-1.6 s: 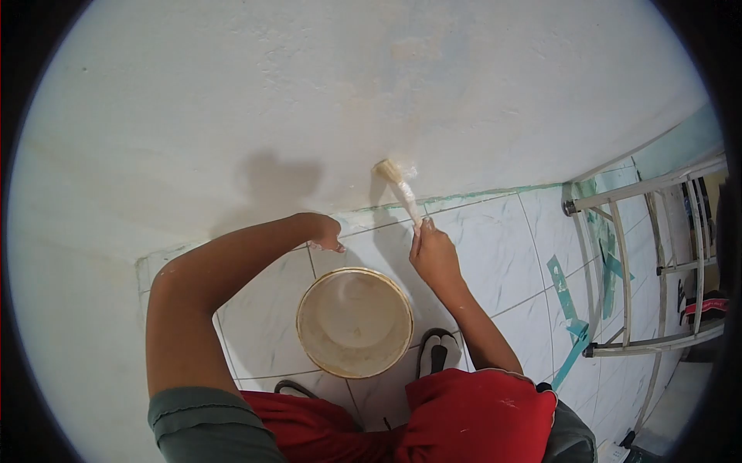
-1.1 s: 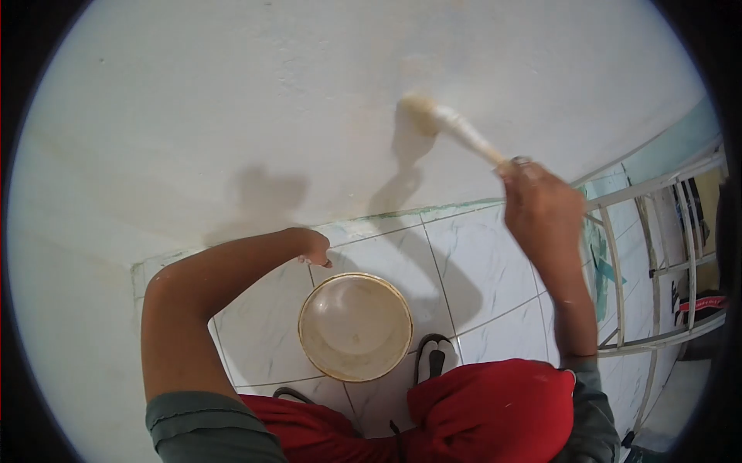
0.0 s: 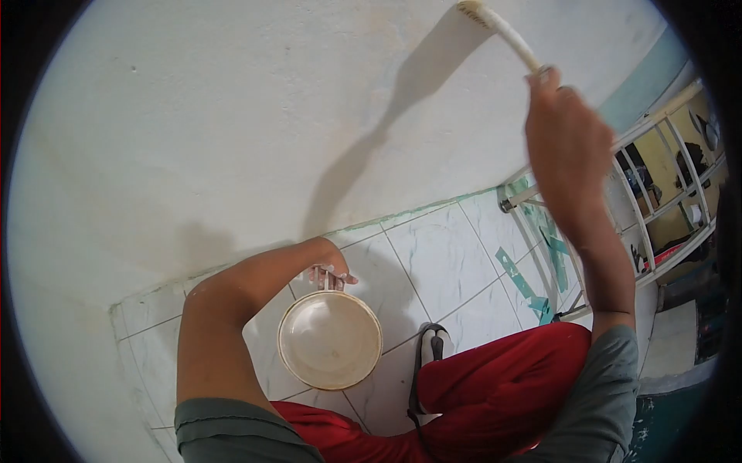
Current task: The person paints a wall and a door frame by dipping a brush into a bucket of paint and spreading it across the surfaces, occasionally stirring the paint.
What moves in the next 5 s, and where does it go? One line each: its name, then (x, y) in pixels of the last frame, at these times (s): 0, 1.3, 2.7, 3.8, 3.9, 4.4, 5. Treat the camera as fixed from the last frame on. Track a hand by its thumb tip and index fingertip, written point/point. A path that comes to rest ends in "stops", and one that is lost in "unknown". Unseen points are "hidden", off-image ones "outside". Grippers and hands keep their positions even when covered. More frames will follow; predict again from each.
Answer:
wide white paintbrush: (501, 28) (413, 104) (429, 133) (432, 183) (449, 161) (488, 127) (430, 197)
right hand: (535, 95)/(546, 106) (476, 128)/(475, 136) (467, 178)/(465, 172) (454, 191)/(454, 192) (474, 159)/(475, 159) (496, 169)/(503, 173) (446, 224)/(449, 223)

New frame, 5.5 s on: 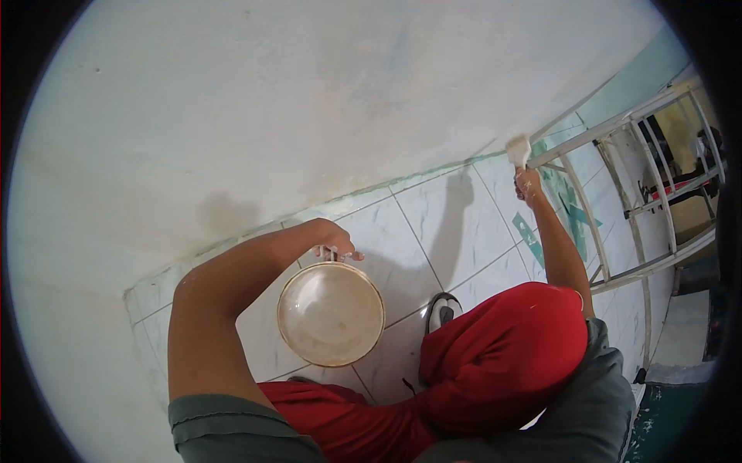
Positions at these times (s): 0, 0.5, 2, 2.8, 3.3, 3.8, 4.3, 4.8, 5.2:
wide white paintbrush: (519, 154) (481, 166) (466, 168) (472, 166) (521, 152) (463, 167) (515, 154) (461, 169) (460, 186)
left hand: (363, 262)/(337, 268) (360, 257)/(332, 258) (366, 249)/(338, 250) (367, 245)/(337, 254) (366, 243)/(339, 255) (374, 235)/(345, 251) (366, 233)/(342, 252) (363, 236)/(340, 254) (361, 242)/(332, 258)
right hand: (510, 166)/(511, 182) (479, 166)/(477, 172) (478, 189)/(477, 191) (481, 193)/(481, 193) (520, 168)/(520, 170) (472, 194)/(470, 193) (513, 168)/(515, 172) (469, 188)/(470, 194) (471, 204)/(473, 215)

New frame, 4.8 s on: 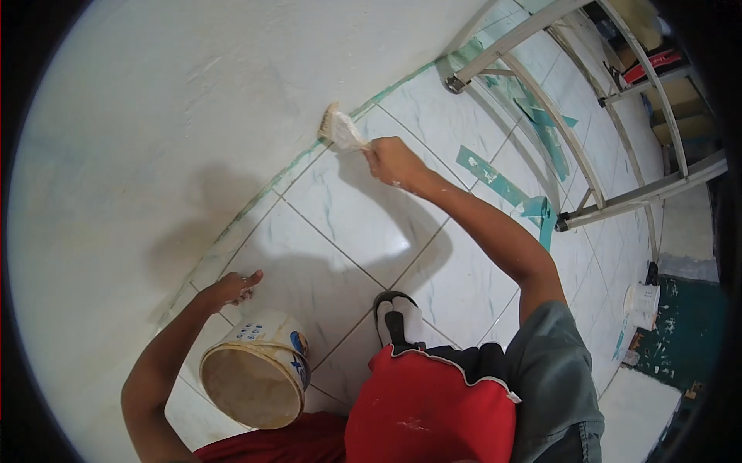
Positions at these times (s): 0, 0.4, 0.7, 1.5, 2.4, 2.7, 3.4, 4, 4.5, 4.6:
wide white paintbrush: (345, 132) (351, 157) (339, 190) (320, 217) (324, 170) (326, 153) (304, 159) (302, 164) (294, 161) (292, 161)
right hand: (365, 155)/(372, 160) (374, 178)/(385, 188) (366, 212)/(374, 222) (345, 234)/(354, 247) (347, 186)/(347, 201) (347, 166)/(345, 181) (329, 172)/(329, 192) (328, 179)/(330, 201) (320, 179)/(323, 201) (319, 180)/(322, 204)

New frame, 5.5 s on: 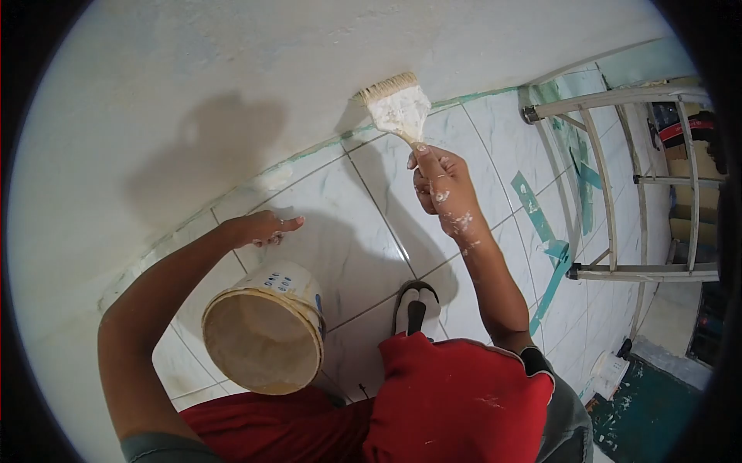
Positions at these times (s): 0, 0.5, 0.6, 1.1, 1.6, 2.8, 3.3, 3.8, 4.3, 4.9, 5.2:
wide white paintbrush: (400, 112) (401, 108) (401, 115) (391, 122) (392, 122) (383, 136) (400, 98) (414, 87) (442, 64) (404, 115) (412, 98)
right hand: (422, 146)/(415, 172) (419, 143)/(411, 170) (415, 151)/(408, 175) (404, 154)/(399, 181) (405, 156)/(398, 184) (390, 163)/(389, 184) (403, 143)/(400, 172) (430, 132)/(426, 168) (468, 119)/(461, 161) (430, 144)/(433, 171) (443, 136)/(446, 167)

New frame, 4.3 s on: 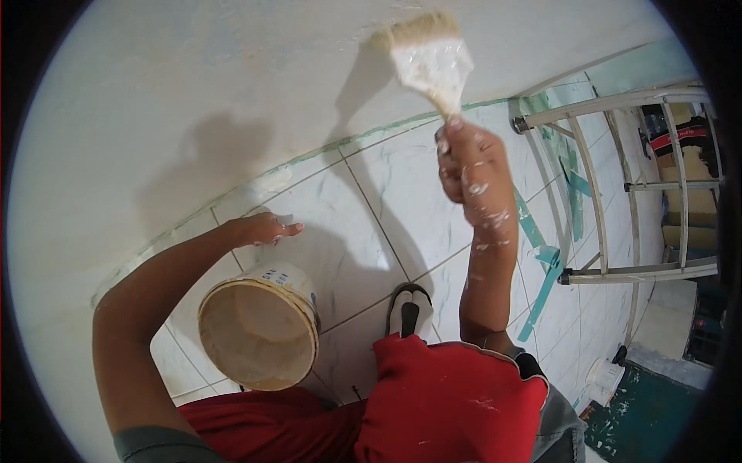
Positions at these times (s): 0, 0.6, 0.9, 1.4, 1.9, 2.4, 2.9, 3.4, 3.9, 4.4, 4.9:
wide white paintbrush: (432, 69) (398, 119) (407, 104) (410, 100) (383, 137) (391, 81) (406, 93) (368, 151) (364, 118) (299, 267) (258, 353)
small white paint bucket: (260, 328) (259, 328) (259, 328) (259, 328) (258, 328) (259, 328) (260, 329) (258, 328) (265, 325) (276, 315) (266, 320)
left hand: (301, 229)/(278, 243) (301, 229)/(277, 243) (302, 229)/(275, 245) (302, 230)/(274, 244) (302, 231)/(275, 244) (298, 230)/(277, 242) (300, 229)/(275, 242) (301, 230)/(274, 242) (299, 230)/(289, 227) (256, 243)/(246, 238) (235, 266)/(238, 262)
right hand: (456, 117)/(450, 155) (423, 147)/(425, 172) (434, 138)/(437, 166) (437, 131)/(439, 163) (398, 157)/(401, 178) (411, 123)/(411, 158) (428, 137)/(422, 173) (381, 167)/(384, 189) (380, 152)/(383, 181) (346, 270)/(397, 262) (281, 351)/(282, 348)

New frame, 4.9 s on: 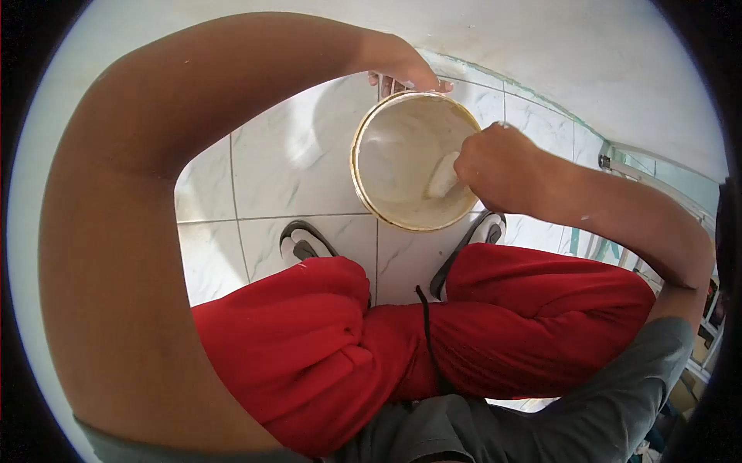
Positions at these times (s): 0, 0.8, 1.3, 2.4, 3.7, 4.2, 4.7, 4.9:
wide white paintbrush: (444, 175) (424, 157) (429, 159) (560, 97) (530, 85) hidden (651, 47) (616, 43)
left hand: (452, 93)/(417, 97) (435, 83)/(404, 100) (444, 84)/(414, 97) (460, 89)/(422, 91) (468, 100)/(421, 99) (481, 107)/(435, 101) (477, 109)/(438, 99) (463, 105)/(423, 99)
right hand: (489, 180)/(488, 178) (468, 165)/(463, 167) (478, 161)/(478, 161) (591, 123)/(595, 158) (554, 119)/(556, 137) unknown

